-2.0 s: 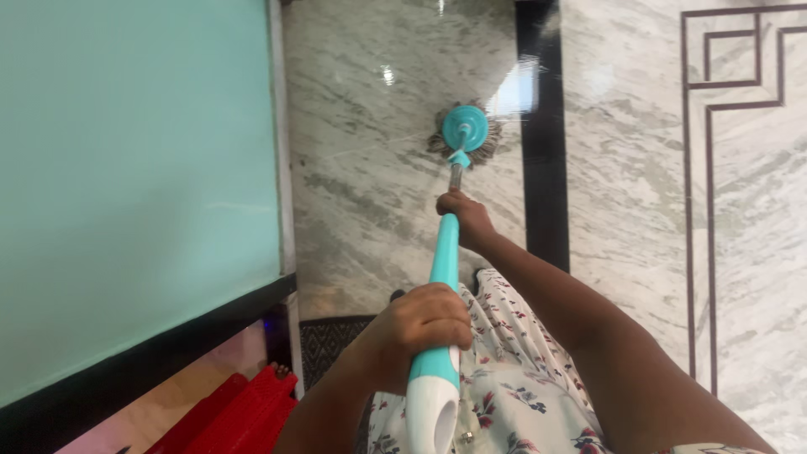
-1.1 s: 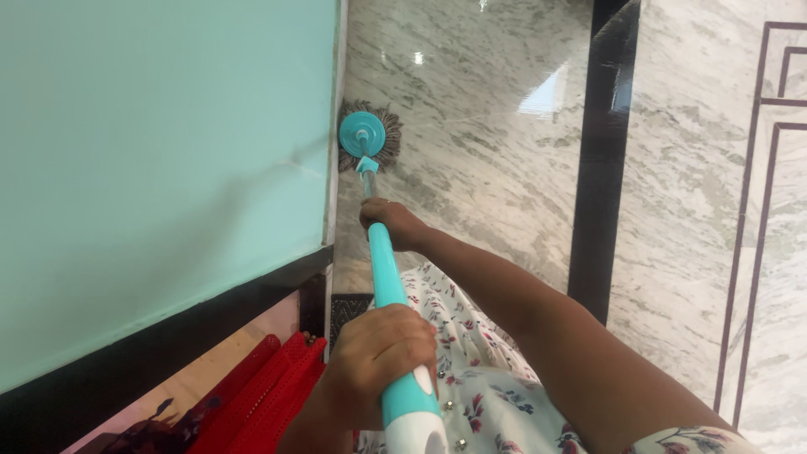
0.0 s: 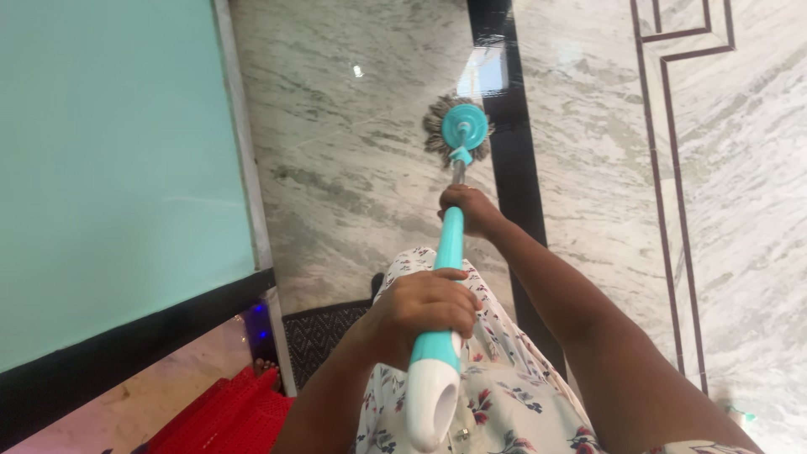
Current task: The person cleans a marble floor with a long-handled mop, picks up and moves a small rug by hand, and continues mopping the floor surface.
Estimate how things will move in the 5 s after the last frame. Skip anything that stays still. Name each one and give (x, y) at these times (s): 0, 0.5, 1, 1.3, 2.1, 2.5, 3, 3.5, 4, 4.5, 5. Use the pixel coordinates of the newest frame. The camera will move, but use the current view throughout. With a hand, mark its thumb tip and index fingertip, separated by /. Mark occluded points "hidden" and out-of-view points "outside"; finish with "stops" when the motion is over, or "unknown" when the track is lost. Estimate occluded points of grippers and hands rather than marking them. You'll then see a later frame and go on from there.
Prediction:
turquoise long-handled spin mop: (458, 175) (539, 181) (471, 201) (373, 238) (231, 286) (285, 293) (429, 272) (539, 258) (486, 293) (465, 308) (489, 296)
left hand: (467, 352)/(462, 332) (535, 363)/(536, 333) (463, 394)/(464, 374) outside/(373, 448) outside outside outside outside/(547, 450) outside outside (430, 382)/(429, 371)
right hand: (440, 216)/(447, 210) (504, 216)/(512, 211) (452, 235)/(453, 228) (374, 270)/(375, 263) (269, 314)/(261, 301) (305, 320)/(304, 310) (408, 286)/(410, 279) (498, 270)/(501, 262) (446, 299)/(450, 293) (457, 320)/(463, 307) (498, 337)/(518, 313)

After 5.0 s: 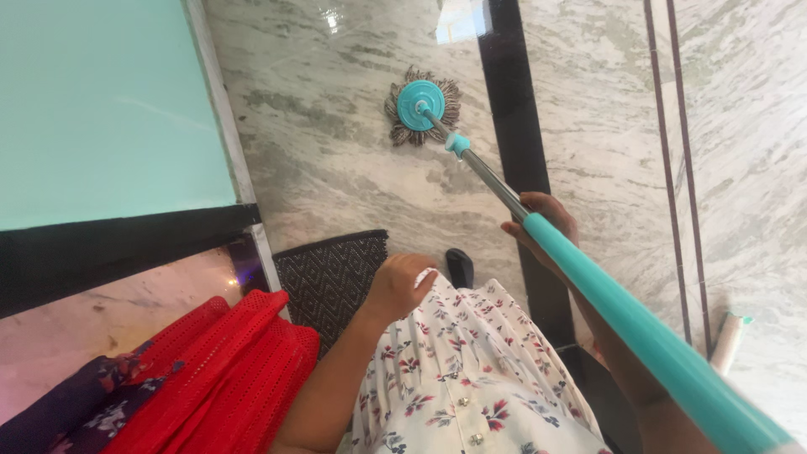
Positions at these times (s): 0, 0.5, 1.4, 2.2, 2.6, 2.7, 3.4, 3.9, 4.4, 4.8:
turquoise long-handled spin mop: (494, 184) (489, 173) (507, 180) (473, 179) (486, 184) (479, 187) stops
small black diamond-patterned rug: (332, 288) (332, 288) (332, 288) (332, 288) (332, 288) (332, 288) (332, 288) (332, 288) (327, 301) (329, 308)
left hand: (436, 274)/(434, 264) (418, 280)/(416, 273) (393, 283)/(390, 276) (397, 278)/(392, 272) (387, 276)/(383, 271) (383, 272)/(379, 266) (381, 265)/(383, 251) (382, 255)/(382, 238) (378, 251)/(379, 250) (373, 274)/(374, 272)
right hand: (505, 228)/(526, 199) (505, 226)/(528, 196) (494, 185)/(526, 157) (470, 185)/(480, 160) (455, 185)/(482, 167) (446, 194)/(473, 172) (412, 246)/(409, 236) (407, 250)/(405, 240) (415, 251)/(411, 242) (422, 260)/(419, 250)

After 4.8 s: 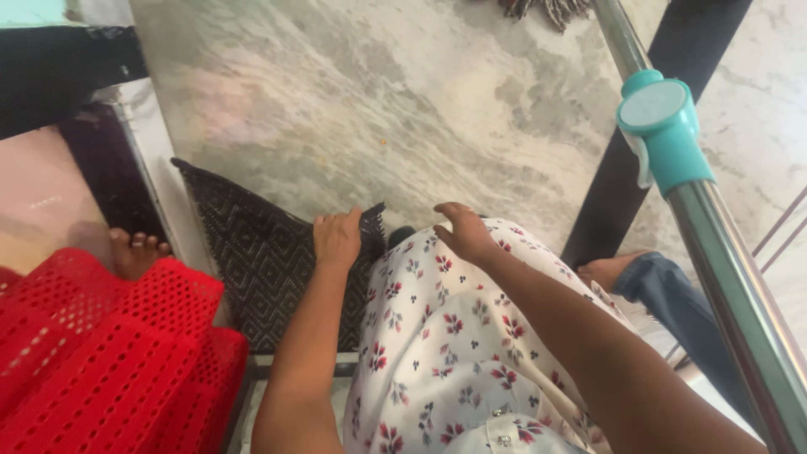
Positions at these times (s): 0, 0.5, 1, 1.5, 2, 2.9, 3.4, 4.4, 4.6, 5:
small black diamond-patterned rug: (271, 262) (287, 281) (300, 247) (353, 356) outside outside outside (344, 411) outside (358, 357)
left hand: (352, 221)/(355, 218) (376, 302)/(383, 291) (400, 371)/(408, 355) (325, 360)/(337, 337) outside outside outside (356, 412)/(267, 378) (277, 446)/(225, 372) (339, 414)/(308, 281)
right hand: (437, 229)/(437, 209) (419, 298)/(418, 249) (417, 361)/(409, 330) (439, 449)/(430, 436) outside outside/(480, 419) (463, 419)/(492, 389) outside/(469, 419) (442, 427)/(550, 326) (490, 326)/(500, 280)

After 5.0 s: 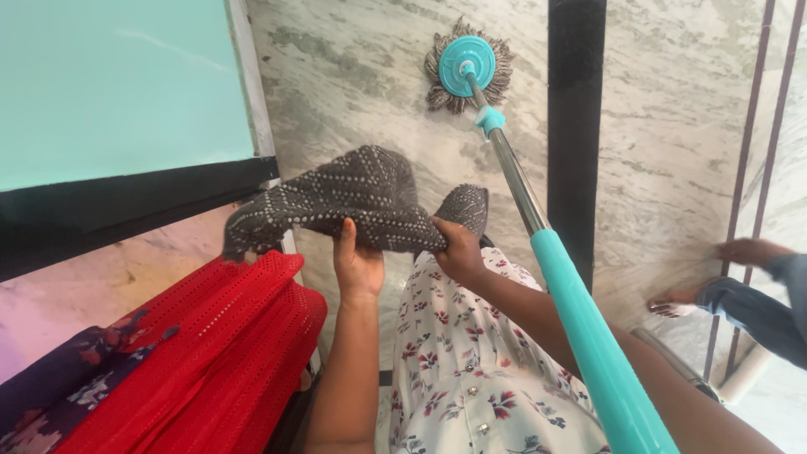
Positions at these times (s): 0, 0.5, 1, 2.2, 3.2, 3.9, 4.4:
turquoise long-handled spin mop: (516, 177) (516, 177) (516, 177) (525, 168) (509, 171) (509, 171) (515, 147)
small black diamond-patterned rug: (353, 204) (377, 197) (396, 197) (443, 201) (432, 182) (402, 171) (369, 169)
left hand: (349, 223)/(343, 200) (370, 219)/(363, 207) (444, 231)/(430, 217) (569, 251)/(567, 228) (460, 222)/(447, 219) (418, 193)/(406, 183) (397, 193)/(378, 183)
right hand: (434, 243)/(431, 216) (409, 258)/(441, 198) (441, 234)/(452, 200) (481, 230)/(477, 202) (470, 217)/(476, 192) (477, 211)/(495, 188) (498, 200)/(514, 178)

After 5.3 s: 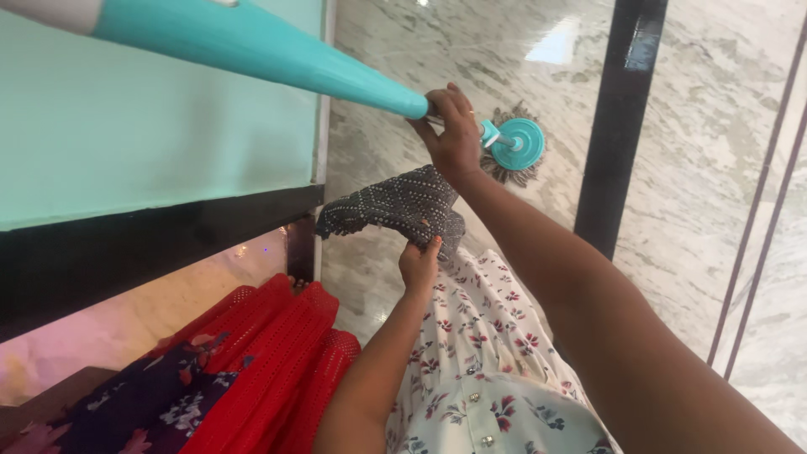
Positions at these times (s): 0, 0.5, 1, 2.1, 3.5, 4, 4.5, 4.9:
turquoise long-handled spin mop: (454, 122) (416, 118) (407, 112) (382, 115) stops
small black diamond-patterned rug: (406, 208) (379, 212) (378, 215) (513, 206) (706, 210) (722, 164) (791, 71) outside
left hand: (437, 237)/(429, 231) (409, 235)/(402, 236) (405, 236)/(399, 232) (490, 251)/(493, 239) (777, 210)/(803, 198) outside outside outside
right hand: (409, 119)/(426, 100) (350, 113)/(360, 96) (355, 120)/(376, 79) (549, 192)/(526, 206) (769, 228)/(788, 210) (754, 197)/(755, 188) outside outside

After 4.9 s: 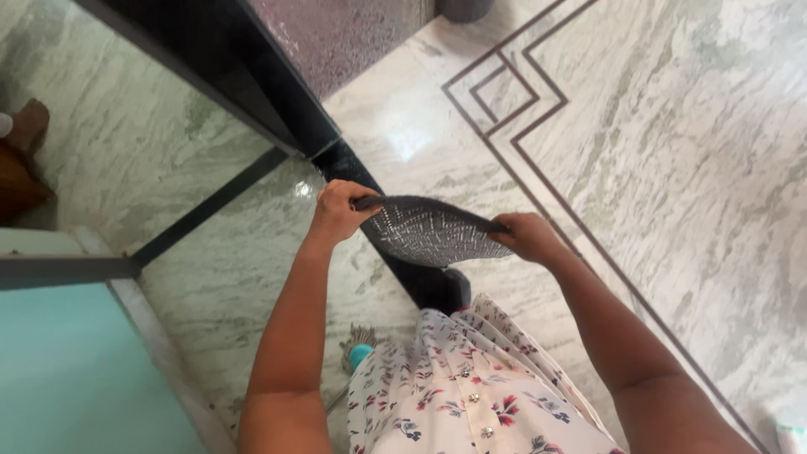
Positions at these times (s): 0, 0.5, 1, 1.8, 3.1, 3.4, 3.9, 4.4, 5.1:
small black diamond-patterned rug: (432, 231) (424, 152) (403, 79) outside (339, 29) stops
left hand: (378, 209)/(376, 196) (363, 112)/(366, 105) (338, 5)/(344, 2) outside (260, 26)/(262, 29) (261, 41)/(261, 34) (317, 76)/(313, 69) (358, 72)/(350, 68) (345, 139)/(336, 131)
right hand: (491, 237)/(492, 230) (487, 153)/(488, 148) (450, 72)/(452, 70) outside (322, 84)/(325, 82) (307, 95)/(306, 97) (353, 79)/(353, 81) (397, 43)/(397, 45) (399, 48)/(399, 50)

